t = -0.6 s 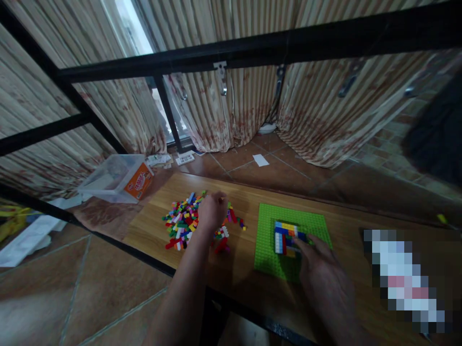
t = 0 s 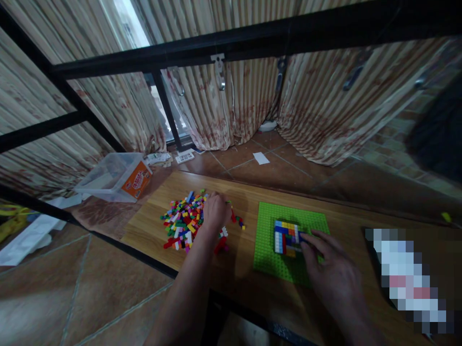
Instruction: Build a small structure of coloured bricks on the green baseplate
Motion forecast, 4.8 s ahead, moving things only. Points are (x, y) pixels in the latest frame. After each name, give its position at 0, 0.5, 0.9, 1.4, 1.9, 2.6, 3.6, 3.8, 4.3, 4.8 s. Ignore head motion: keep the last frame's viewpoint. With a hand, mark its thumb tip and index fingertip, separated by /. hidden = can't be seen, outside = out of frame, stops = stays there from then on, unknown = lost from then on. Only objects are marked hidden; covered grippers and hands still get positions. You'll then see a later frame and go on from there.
small lime green brick: hidden (279, 222) (293, 242) (289, 241) stops
left hand: (226, 203)/(228, 204) (281, 231)/(281, 229) (291, 240)/(291, 240) (277, 231)/(281, 234) (275, 231)/(280, 234) (275, 233)/(278, 237) (276, 234)/(278, 237) (277, 234)/(278, 235) stops
right hand: (305, 243)/(300, 236) (303, 240)/(300, 230) (292, 247)/(288, 238) (292, 245)/(288, 234) (292, 245)/(288, 233) (295, 247)/(291, 235) (295, 247)/(290, 235) (294, 248)/(292, 235) (293, 245)/(288, 235) (291, 245)/(291, 230)

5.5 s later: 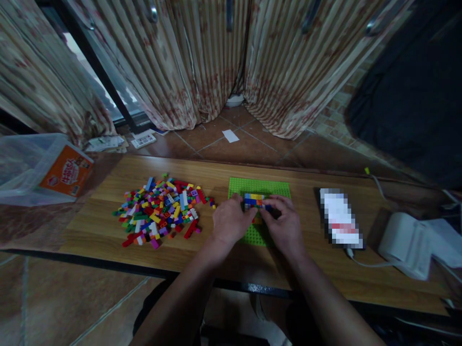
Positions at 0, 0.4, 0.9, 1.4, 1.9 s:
left hand: (254, 209)/(243, 205) (254, 209)/(242, 202) (244, 202)/(242, 200) (262, 222)/(247, 203) (246, 210)/(254, 194)
right hand: (262, 208)/(261, 203) (261, 208)/(260, 202) (290, 193)/(286, 191) (281, 198)/(278, 190) (280, 199)/(276, 197)

